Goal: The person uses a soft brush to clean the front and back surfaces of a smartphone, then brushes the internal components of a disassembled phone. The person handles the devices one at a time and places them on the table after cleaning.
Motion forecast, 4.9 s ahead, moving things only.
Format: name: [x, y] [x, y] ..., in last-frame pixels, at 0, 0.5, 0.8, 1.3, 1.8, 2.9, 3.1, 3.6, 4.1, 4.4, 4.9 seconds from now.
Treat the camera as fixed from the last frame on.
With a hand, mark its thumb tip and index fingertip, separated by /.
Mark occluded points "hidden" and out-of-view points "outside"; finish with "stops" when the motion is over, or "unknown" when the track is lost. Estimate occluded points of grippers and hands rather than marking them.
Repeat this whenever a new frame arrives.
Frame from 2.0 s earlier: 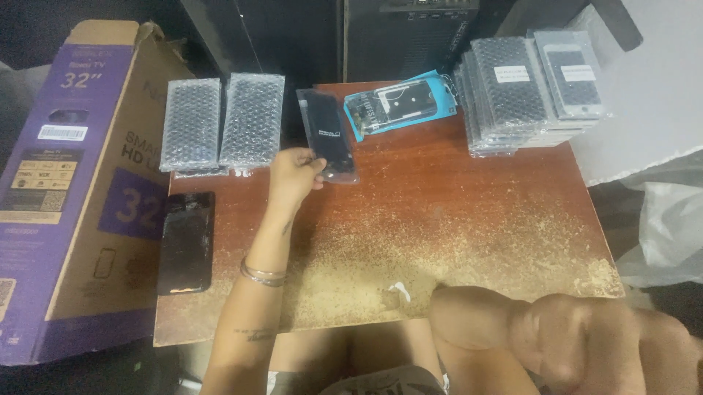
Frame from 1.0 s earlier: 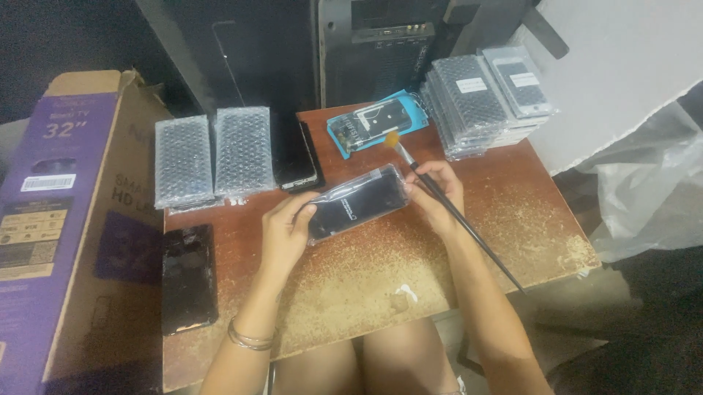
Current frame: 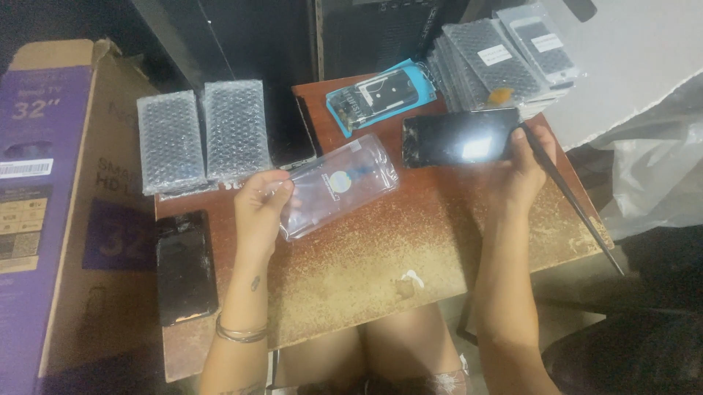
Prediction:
black smartphone with cracked screen: [460, 138] [437, 164] [376, 222] [380, 300] [400, 364] [366, 145] [359, 140] [352, 141] [344, 138] [343, 133] [352, 135]
clear plastic phone sleeve: [336, 187] [350, 218] [372, 236] stops
long black brush with yellow bristles: [558, 181] [541, 182] [478, 192] outside outside [567, 191] [518, 218] [484, 212] [478, 206] [490, 208] [512, 207]
left hand: [288, 183]/[285, 175] [312, 190]/[310, 188] [327, 200]/[373, 207] [359, 279]/[406, 271] [380, 340]/[425, 327] [359, 116]/[403, 118] [363, 120]/[394, 110] [342, 114]/[385, 113] [330, 108]/[382, 123] [332, 107]/[374, 108] [340, 108]/[386, 109]
right hand: [515, 129]/[534, 129] [489, 136]/[510, 136] [418, 171]/[435, 164] [474, 370]/[439, 364] outside [520, 153]/[488, 136] [447, 180]/[415, 170] [425, 171]/[404, 165] [422, 165]/[410, 166] [454, 171]/[439, 180] [485, 179]/[457, 174]

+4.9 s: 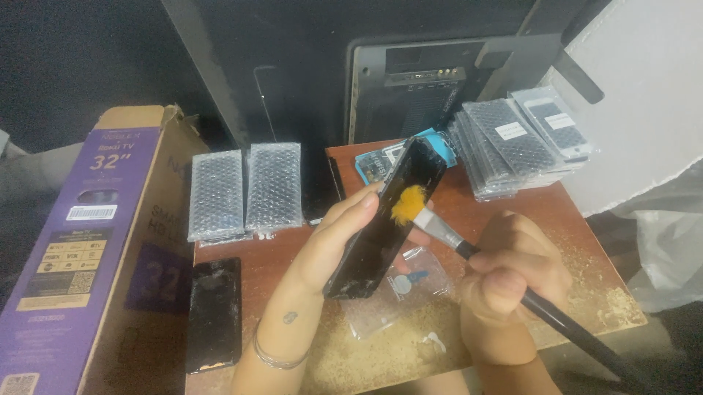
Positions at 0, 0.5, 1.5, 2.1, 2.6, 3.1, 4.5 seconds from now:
black smartphone with cracked screen: [387, 218] [391, 225] [386, 233] [383, 228] [379, 227] [375, 217] [364, 202]
long black brush with yellow bristles: [529, 300] [519, 307] [527, 277] [523, 270] [533, 264] [505, 258] [447, 290]
left hand: [380, 199]/[416, 196] [390, 212]/[417, 192] [383, 209]/[423, 212] [383, 207]/[419, 200] [378, 200]/[414, 211] [373, 194]/[406, 194] [353, 185]/[395, 189]
right hand: [505, 276]/[479, 262] [491, 280]/[467, 268] [498, 256]/[489, 243] [491, 241]/[478, 236] [487, 234]/[474, 205] [461, 208]/[449, 195] [404, 261]/[390, 237]

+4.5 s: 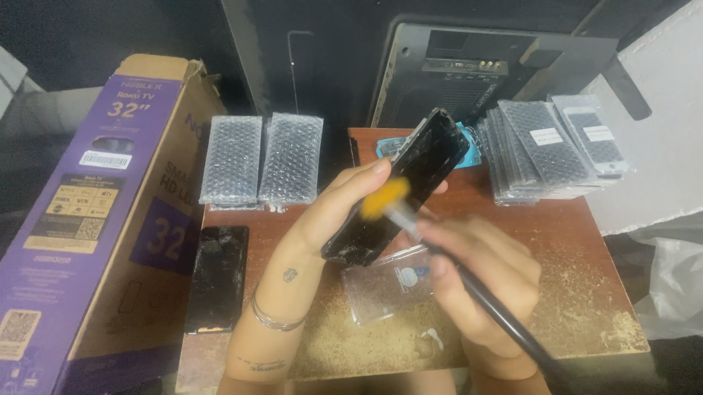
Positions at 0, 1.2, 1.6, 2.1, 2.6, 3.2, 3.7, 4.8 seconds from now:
black smartphone with cracked screen: [397, 189] [393, 196] [398, 190] [394, 186] [384, 184] [381, 163] [393, 158] [401, 163]
long black brush with yellow bristles: [481, 294] [523, 271] [512, 274] [545, 300] [510, 318] [494, 312] [493, 281] [494, 291]
left hand: [390, 169]/[431, 179] [392, 173]/[430, 192] [387, 166]/[435, 186] [369, 158]/[427, 178] [358, 151]/[428, 163] [347, 132]/[417, 136] [358, 138]/[425, 131] [360, 143]/[435, 140]
right hand: [439, 257]/[424, 229] [478, 225]/[467, 195] [465, 232]/[452, 207] [471, 250]/[450, 231] [438, 276]/[420, 262] [428, 270]/[411, 259] [438, 253]/[419, 238] [450, 255]/[435, 246]

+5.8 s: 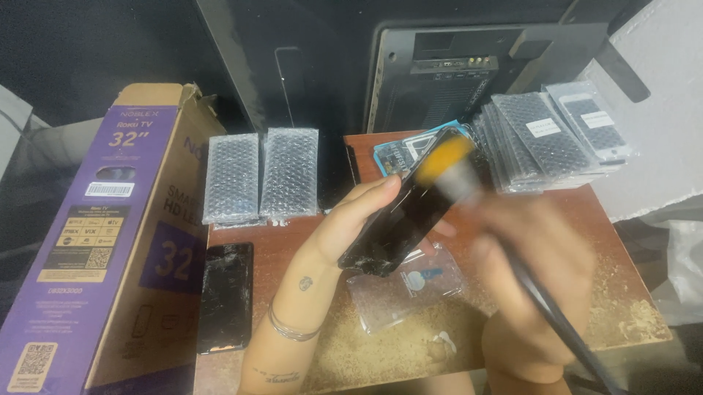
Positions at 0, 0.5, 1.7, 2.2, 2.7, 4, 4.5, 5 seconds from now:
black smartphone with cracked screen: [406, 206] [407, 208] [407, 205] [395, 188] [389, 195] [406, 203] stops
long black brush with yellow bristles: [531, 283] [533, 285] [499, 312] [475, 305] [549, 277] [528, 288] [532, 295] [533, 282]
left hand: [400, 182]/[445, 197] [402, 186]/[438, 204] [398, 188]/[437, 203] [375, 172]/[426, 167] [362, 172]/[408, 187] [389, 184]/[430, 201] [393, 188]/[432, 202] [403, 189]/[439, 205]
right hand: [478, 246]/[466, 221] [475, 241]/[455, 220] [446, 266]/[430, 240] [428, 259]/[420, 245] [514, 219]/[502, 200] [487, 235]/[463, 235] [468, 237]/[454, 239] [486, 228]/[469, 221]

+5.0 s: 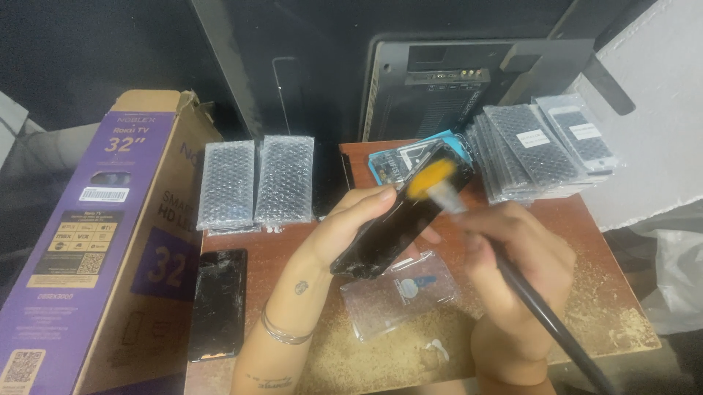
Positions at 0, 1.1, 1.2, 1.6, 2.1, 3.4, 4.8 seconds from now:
black smartphone with cracked screen: [403, 213] [406, 222] [410, 222] [411, 235] [411, 233] [406, 223] [393, 195]
long black brush with yellow bristles: [521, 287] [522, 305] [537, 293] [537, 299] [541, 306] [523, 291] [471, 288]
left hand: [396, 197]/[431, 213] [406, 218]/[434, 212] [406, 219]/[432, 227] [399, 221]/[436, 236] [407, 219]/[444, 222] [400, 206]/[432, 220] [375, 176]/[424, 183]
right hand: [475, 235]/[459, 228] [472, 262]/[460, 275] [488, 248]/[470, 256] [504, 278]/[478, 268] [494, 266]/[473, 271] [480, 263]/[458, 260] [429, 258]/[417, 263]

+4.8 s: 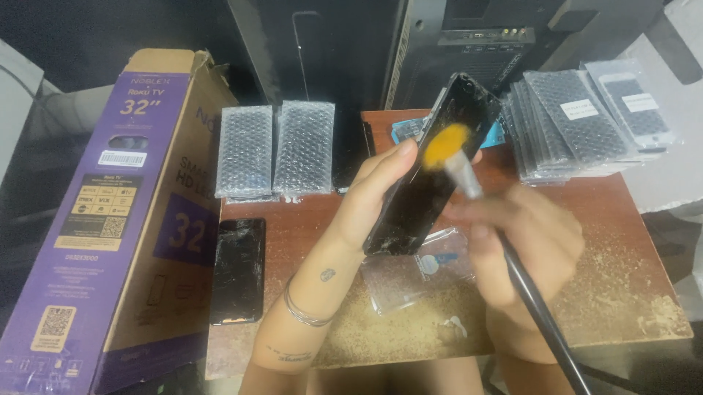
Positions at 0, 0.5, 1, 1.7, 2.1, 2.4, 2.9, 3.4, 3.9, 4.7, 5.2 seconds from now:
black smartphone with cracked screen: [431, 167] [422, 159] [420, 163] [432, 167] [420, 158] [415, 152] [433, 166] [455, 196] [441, 192] [434, 200] [431, 203]
long black brush with yellow bristles: [518, 274] [540, 282] [538, 325] [547, 316] [491, 311] [497, 297] [554, 299] [607, 299] [607, 296] [580, 298] [571, 301]
left hand: [413, 144]/[465, 154] [391, 136]/[457, 130] [370, 138]/[463, 142] [384, 152]/[472, 153] [386, 154]/[441, 124] [377, 147]/[435, 117] [398, 170]/[462, 149] [436, 195]/[478, 182] [431, 196]/[471, 173] [428, 203]/[464, 170] [424, 209]/[460, 173]
right hand: [473, 239]/[454, 243] [481, 245]/[461, 253] [469, 284]/[446, 293] [492, 270]/[467, 272] [450, 276]/[468, 285] [449, 268]/[450, 264] [521, 257]/[501, 243] [587, 259]/[572, 237] [566, 250]/[567, 226] [540, 278]/[548, 249] [531, 288]/[536, 255]

